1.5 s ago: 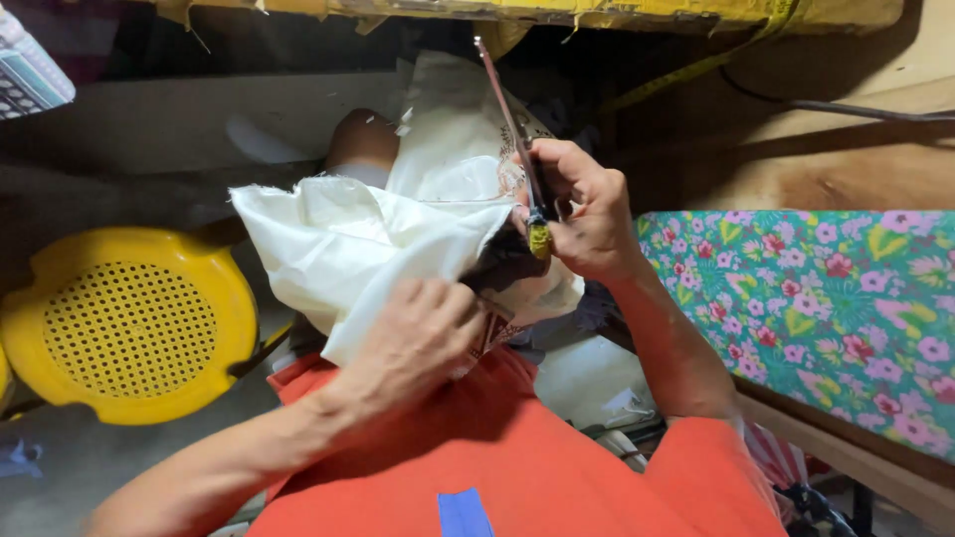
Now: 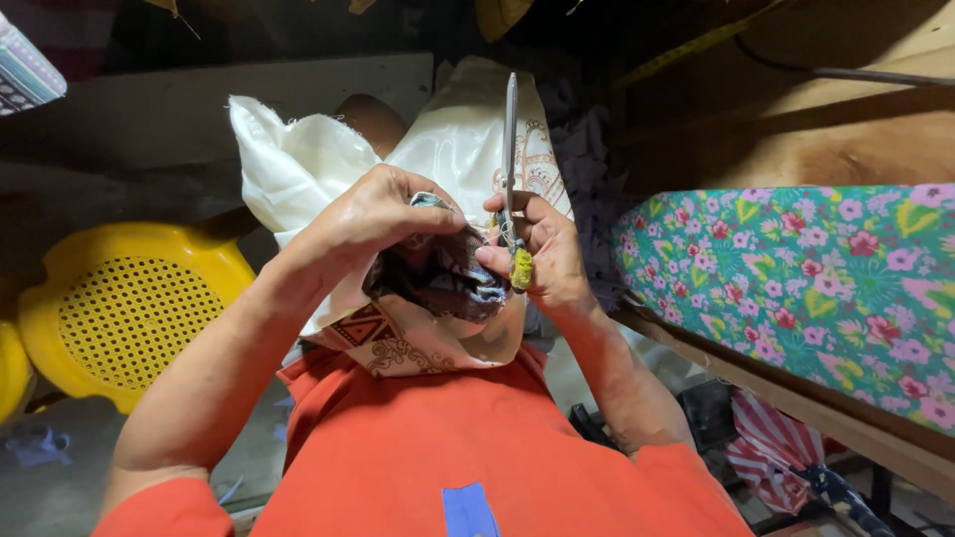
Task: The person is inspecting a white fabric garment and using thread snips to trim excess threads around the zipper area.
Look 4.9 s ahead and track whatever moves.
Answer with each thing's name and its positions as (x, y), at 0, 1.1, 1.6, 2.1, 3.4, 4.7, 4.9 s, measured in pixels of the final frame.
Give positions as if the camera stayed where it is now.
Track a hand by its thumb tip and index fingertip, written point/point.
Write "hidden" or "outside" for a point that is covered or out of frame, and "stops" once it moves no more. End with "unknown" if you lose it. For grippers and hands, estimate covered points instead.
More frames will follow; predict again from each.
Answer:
white satin garment with brown print and patterned lining: (425, 246) (423, 223) (424, 219) (421, 219) (422, 221) (425, 231) (424, 231)
large scissors with yellow-wrapped handle: (510, 201) (522, 251) (523, 250) (527, 249) (523, 241) stops
left hand: (468, 228)/(464, 222) (469, 201)/(465, 193) (469, 202)/(467, 194) (466, 204)/(464, 196) (471, 217)/(463, 212) (469, 232)/(461, 219) (471, 233)/(462, 220)
right hand: (473, 254)/(488, 205) (534, 305)/(520, 254) (550, 304)/(518, 247) (566, 302)/(527, 248) (562, 287)/(518, 238) (576, 279)/(524, 226) (580, 282)/(527, 228)

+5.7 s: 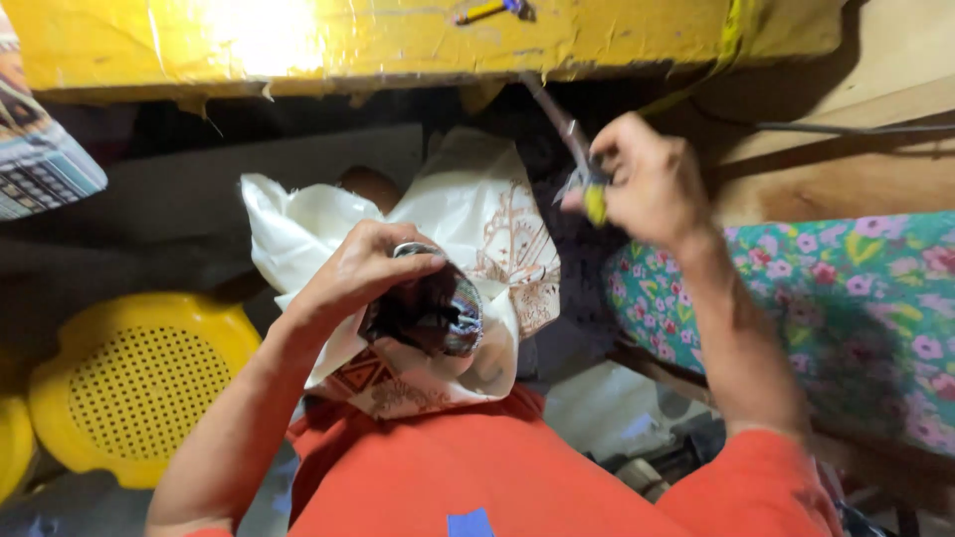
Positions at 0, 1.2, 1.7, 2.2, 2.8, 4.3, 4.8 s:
white satin garment with brown print and patterned lining: (425, 283) (382, 277) (382, 277) (378, 274) (394, 279) stops
large scissors with yellow-wrapped handle: (577, 152) (589, 26) hidden hidden (558, 53) stops
small purple thread snips: (516, 7) hidden hidden hidden (446, 262) (469, 244) (480, 237)
left hand: (445, 268)/(444, 258) (384, 235)/(389, 233) (379, 239)/(383, 229) (382, 238)/(390, 228) (400, 233)/(403, 241) (405, 251)/(405, 244) (399, 252)/(402, 242)
right hand: (568, 203)/(599, 166) (573, 44)/(584, 40) unknown

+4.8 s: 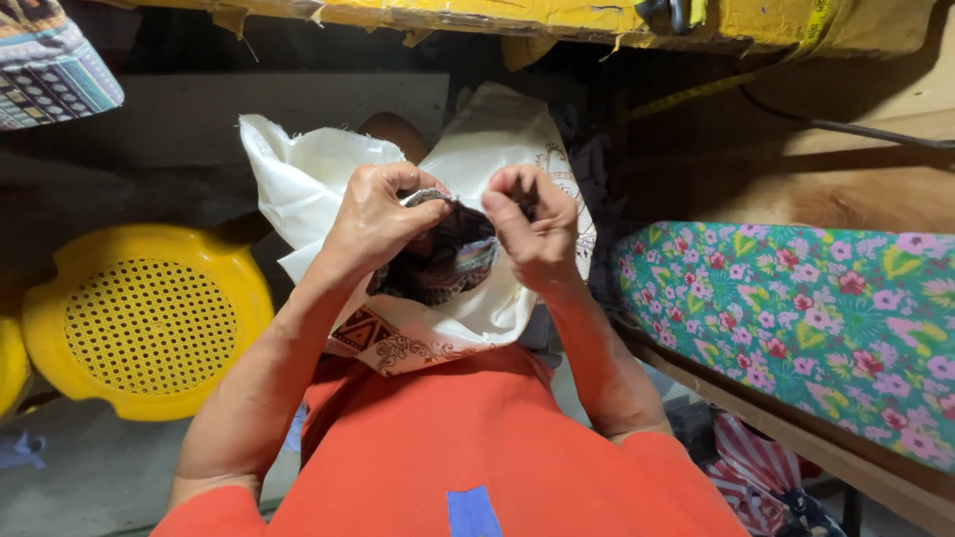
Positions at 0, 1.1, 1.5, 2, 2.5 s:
white satin garment with brown print and patterned lining: (440, 242) (439, 246) (437, 245) (382, 276) (80, 127)
small purple thread snips: (525, 201) hidden hidden (460, 246) (378, 107)
left hand: (444, 209)/(447, 199) (411, 197)/(398, 198) (389, 273)/(359, 196) (306, 317)/(288, 300) (90, 202)/(14, 172)
right hand: (487, 190)/(484, 196) (942, 286)/(918, 304) (551, 259)/(575, 169) (426, 256)/(427, 255) (283, 163)/outside

